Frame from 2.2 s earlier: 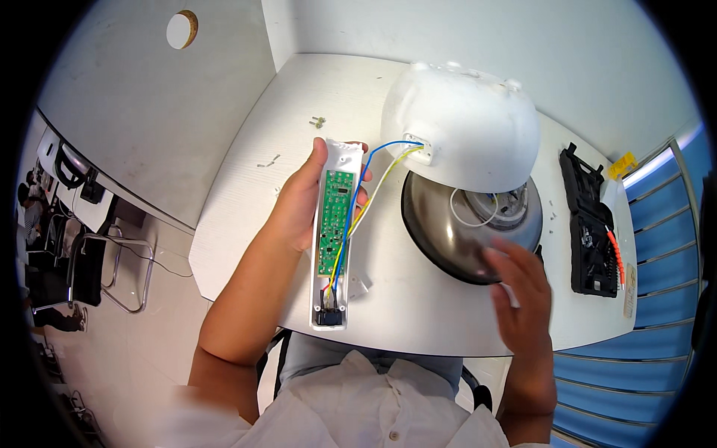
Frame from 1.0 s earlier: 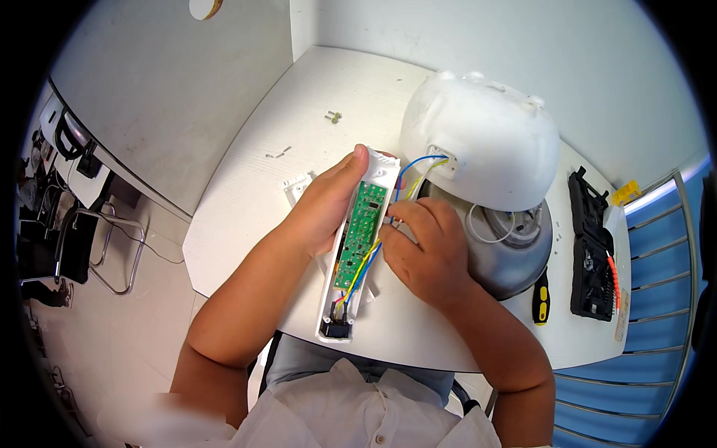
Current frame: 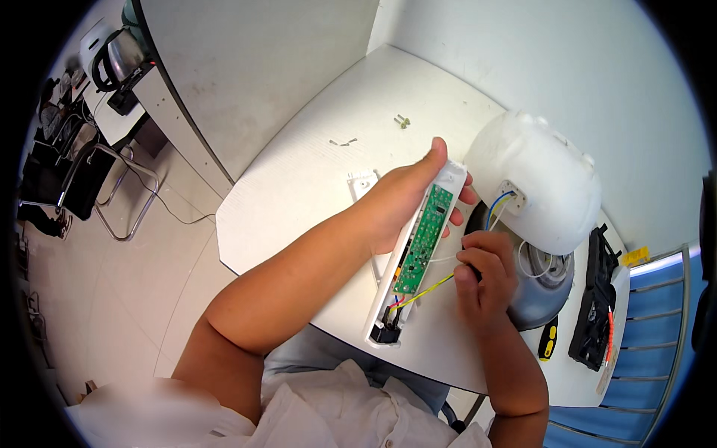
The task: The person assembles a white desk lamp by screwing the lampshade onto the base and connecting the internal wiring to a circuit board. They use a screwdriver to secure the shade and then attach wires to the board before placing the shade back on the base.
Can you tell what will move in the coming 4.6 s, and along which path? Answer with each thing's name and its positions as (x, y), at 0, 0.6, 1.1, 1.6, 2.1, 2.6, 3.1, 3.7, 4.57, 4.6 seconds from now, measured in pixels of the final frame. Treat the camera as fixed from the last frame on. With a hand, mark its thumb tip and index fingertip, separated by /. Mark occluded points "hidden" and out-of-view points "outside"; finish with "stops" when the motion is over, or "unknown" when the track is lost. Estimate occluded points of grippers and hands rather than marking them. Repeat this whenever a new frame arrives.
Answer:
white plastic housing with green circuit board: (420, 252) (417, 247) (424, 250) (417, 248) (416, 248) (418, 249) (420, 249) (422, 250) (444, 269) (443, 269)
left hand: (436, 132)/(470, 181) (410, 125)/(472, 172) (417, 129)/(481, 180) (408, 126)/(472, 171) (408, 127)/(467, 170) (408, 128)/(468, 173) (407, 127)/(468, 171) (408, 131)/(471, 173) (439, 169)/(491, 206) (439, 170)/(490, 207)
right hand: (453, 268)/(461, 258) (441, 254)/(457, 237) (443, 265)/(450, 259) (436, 269)/(446, 253) (436, 276)/(446, 268) (428, 285)/(434, 279) (423, 282)/(435, 275) (434, 282)/(437, 275) (448, 266)/(457, 234) (447, 267)/(457, 233)

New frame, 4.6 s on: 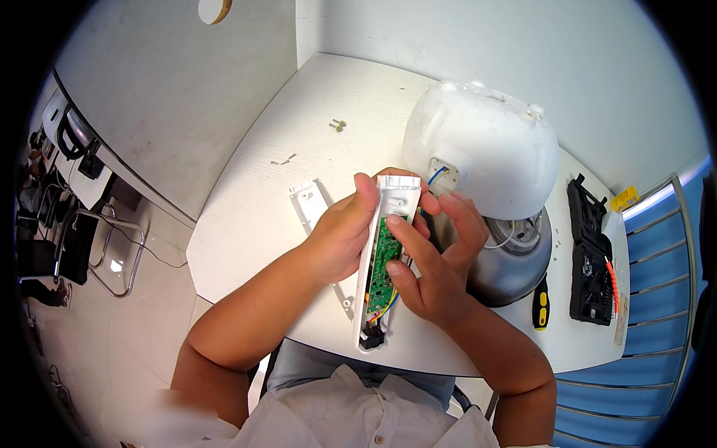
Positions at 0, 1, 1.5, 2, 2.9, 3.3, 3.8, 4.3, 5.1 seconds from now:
white plastic housing with green circuit board: (383, 262) (363, 248) (356, 245) (351, 243) (343, 240) (334, 239) (335, 241) (351, 243) (357, 245)
black and yellow screwdriver: (541, 296) (541, 296) (541, 288) (587, 316) (619, 276) (647, 240) (638, 222) (626, 208) (624, 202)
left hand: (350, 167)/(424, 188) (349, 155)/(391, 157) (351, 159)/(388, 164) (352, 155)/(394, 174) (344, 147)/(390, 172) (338, 148)/(385, 164) (335, 146)/(387, 167) (338, 148)/(398, 167) (341, 149)/(405, 161)
right hand: (393, 258)/(392, 223) (597, 276)/(609, 252) (527, 316)/(548, 297) (592, 334)/(604, 325) (651, 245)/(640, 230) (703, 230)/(686, 197) (692, 205)/(669, 180) (678, 203)/(661, 177) (685, 230)/(669, 186)

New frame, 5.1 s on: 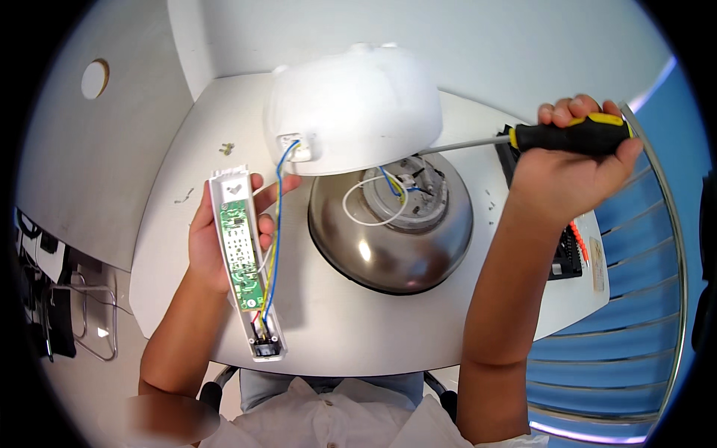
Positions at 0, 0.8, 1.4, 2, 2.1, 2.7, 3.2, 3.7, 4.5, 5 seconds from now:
white plastic housing with green circuit board: (243, 264) (230, 261) (236, 265) (237, 264) (237, 266) (236, 258) (239, 251) (242, 254) (256, 252) (269, 253)
black and yellow screwdriver: (532, 137) (546, 143) (519, 141) (520, 143) (522, 142) (528, 139) (522, 139) (524, 136) (571, 194) (294, 162)
left hand: (211, 178)/(262, 172) (205, 181)/(249, 175) (204, 183)/(251, 180) (194, 180)/(249, 180) (200, 179)/(249, 179) (200, 184)/(247, 167) (202, 182)/(244, 166) (206, 183)/(248, 164) (216, 181)/(273, 186) (234, 183)/(283, 187)
right hand: (641, 150)/(602, 103) (651, 146)/(600, 98) (611, 128)/(572, 94) (615, 122)/(573, 89) (617, 126)/(574, 90) (624, 140)/(587, 98) (621, 136)/(583, 95) (628, 145)/(589, 97) (687, 240)/(677, 170) (636, 114)/outside

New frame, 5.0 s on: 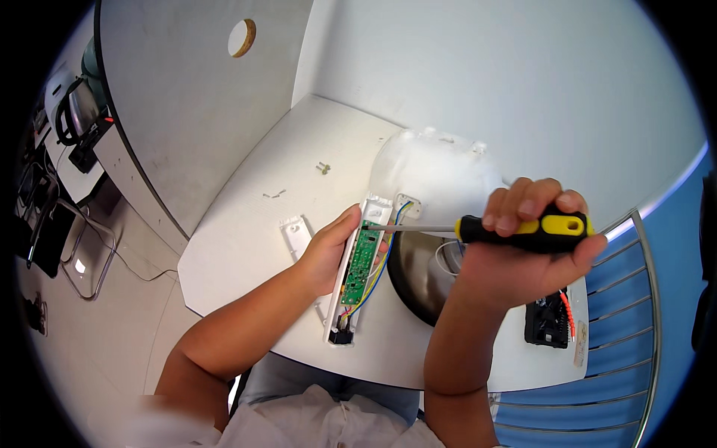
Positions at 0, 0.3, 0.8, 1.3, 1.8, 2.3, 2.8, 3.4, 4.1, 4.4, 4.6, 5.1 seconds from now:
black and yellow screwdriver: (479, 230) (493, 232) (489, 231) (486, 234) (485, 234) (484, 234) (491, 229) (476, 215) (471, 249) (472, 223) (472, 242) (479, 217)
left hand: (351, 205)/(385, 223) (356, 209)/(386, 221) (356, 208)/(386, 217) (354, 207)/(389, 224) (354, 207)/(387, 220) (359, 208)/(388, 216) (362, 210)/(392, 216) (353, 203)/(387, 206) (348, 203)/(384, 199) (334, 197)/(366, 188) (341, 201)/(374, 195) (334, 200)/(379, 198)
right hand: (607, 247)/(568, 204) (617, 257)/(588, 212) (614, 255)/(584, 210) (614, 262)/(581, 216) (614, 264)/(583, 216) (613, 261)/(580, 216) (614, 247)/(583, 212) (615, 227)/(584, 151) (618, 289)/(575, 255) (611, 235)/(584, 217) (615, 250)/(577, 245) (613, 245)/(586, 165)

